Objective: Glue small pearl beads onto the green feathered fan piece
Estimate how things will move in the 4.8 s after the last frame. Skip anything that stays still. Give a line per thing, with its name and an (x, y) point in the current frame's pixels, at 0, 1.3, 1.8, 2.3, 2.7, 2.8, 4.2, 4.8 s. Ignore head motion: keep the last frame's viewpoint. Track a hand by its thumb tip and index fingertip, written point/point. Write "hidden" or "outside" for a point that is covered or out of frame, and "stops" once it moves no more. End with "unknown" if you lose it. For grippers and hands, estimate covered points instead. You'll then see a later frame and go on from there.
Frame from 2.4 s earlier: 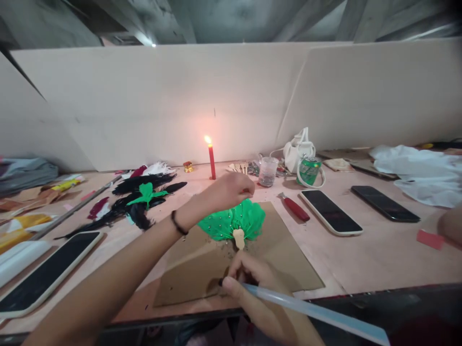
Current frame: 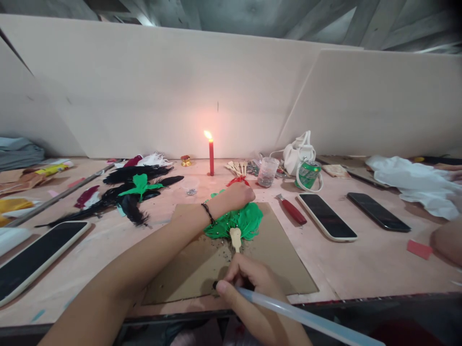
translucent hot glue stick: (297, 315) (288, 312) (288, 312) (284, 310) (281, 294) (286, 292) (280, 291) (270, 295)
left hand: (254, 203)/(256, 195) (202, 183)/(200, 178) (199, 188)/(197, 183) unknown
right hand: (220, 284)/(231, 293) (220, 285)/(231, 297) (221, 284)/(231, 298) (220, 280)/(226, 287) (242, 255)/(240, 245) (255, 250)/(243, 242) (241, 270)/(251, 269) (237, 267)/(249, 265)

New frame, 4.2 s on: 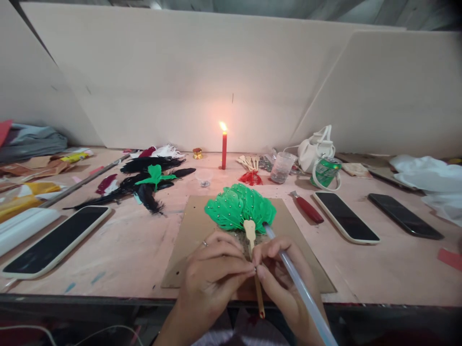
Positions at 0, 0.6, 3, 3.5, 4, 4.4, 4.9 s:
translucent hot glue stick: (300, 285) (290, 288) (315, 274) (314, 154) (298, 150) (406, 193) (328, 281)
right hand: (260, 262)/(268, 262) (254, 258)/(267, 257) (271, 246)/(286, 243) (291, 147)/(304, 139) (284, 135)/(287, 131) (320, 146)/(305, 176) (284, 261)/(285, 257)

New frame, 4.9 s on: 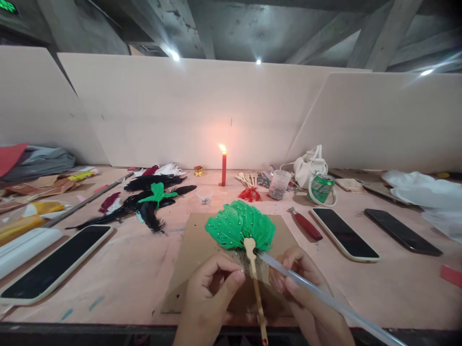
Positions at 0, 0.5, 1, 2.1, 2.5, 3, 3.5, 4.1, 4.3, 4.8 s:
translucent hot glue stick: (328, 300) (336, 222) (250, 150) (251, 155) (255, 152) (359, 252) (343, 314) (343, 327) stops
small pearl bead: hidden hidden hidden hidden hidden hidden (255, 294) (262, 298) stops
left hand: (246, 266)/(239, 284) (242, 269)/(238, 286) (240, 266)/(236, 280) (238, 265)/(237, 278) (237, 264)/(235, 280) (238, 265)/(235, 281) (256, 290)/(249, 303) (262, 294)/(264, 306) (262, 293)/(265, 306) (262, 294)/(268, 309)
right hand: (285, 279)/(287, 276) (294, 203)/(276, 206) (235, 142)/(236, 141) (234, 145)/(234, 144) (237, 143)/(237, 144) (291, 231)/(300, 238) (290, 291)/(293, 293) (285, 302)/(290, 305) stops

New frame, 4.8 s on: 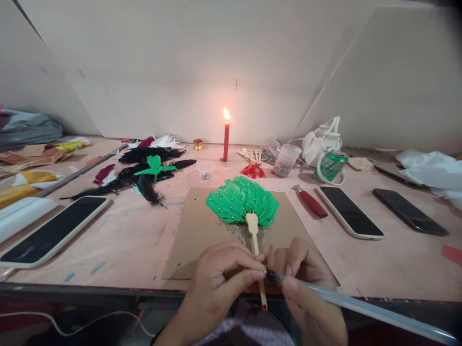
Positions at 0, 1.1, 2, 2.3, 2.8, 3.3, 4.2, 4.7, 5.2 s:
translucent hot glue stick: (354, 305) (335, 305) (337, 310) (331, 303) (327, 298) (331, 310) (310, 311) (309, 305) (317, 307)
left hand: (262, 268)/(268, 283) (261, 266)/(267, 280) (259, 261)/(263, 277) (264, 264)/(267, 281) (264, 270)/(264, 286) (247, 249)/(250, 261) (263, 189)/(262, 196) (263, 199)/(261, 194) (267, 197)/(268, 190)
right hand: (287, 277)/(291, 281) (282, 272)/(287, 276) (285, 285)/(290, 284) (283, 269)/(289, 274) (282, 263)/(291, 273) (274, 275)/(279, 281) (242, 283)/(248, 278) stops

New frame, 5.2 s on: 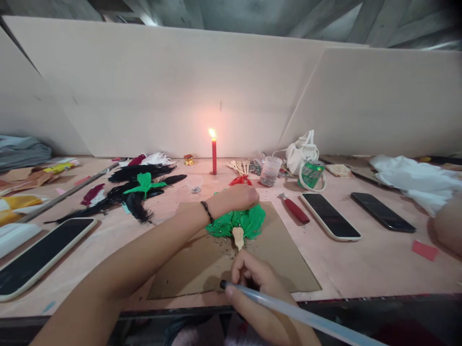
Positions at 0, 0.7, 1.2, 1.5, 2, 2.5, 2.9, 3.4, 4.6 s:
translucent hot glue stick: (296, 313) (306, 317) (294, 313) (293, 313) stops
left hand: (257, 208)/(256, 201) (256, 209)/(255, 203) (253, 209)/(252, 204) (255, 208)/(254, 203) (260, 186)/(254, 186) (255, 186)/(252, 186) (258, 180)/(245, 185) (249, 180)/(248, 180) (249, 177)/(247, 176)

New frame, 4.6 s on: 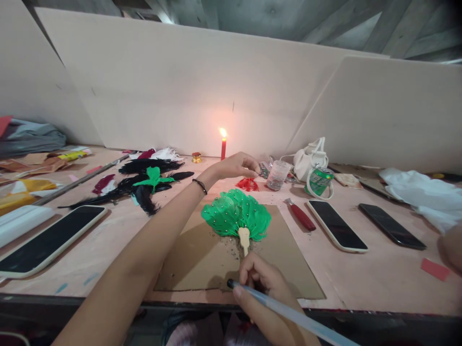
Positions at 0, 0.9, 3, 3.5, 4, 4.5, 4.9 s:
translucent hot glue stick: (295, 315) (279, 311) (276, 307) (275, 306) (277, 306) (292, 293) (283, 297)
left hand: (258, 178)/(257, 177) (247, 174)/(260, 161) (211, 179)/(211, 171) (207, 182)/(207, 176) (213, 169)/(212, 165) (223, 260)/(230, 274) (229, 270)/(234, 276)
right hand: (236, 293)/(243, 291) (229, 291)/(244, 294) (233, 290)/(245, 294) (232, 290)/(244, 294) (233, 286)/(243, 291) (268, 259)/(251, 245) (243, 268)/(246, 270)

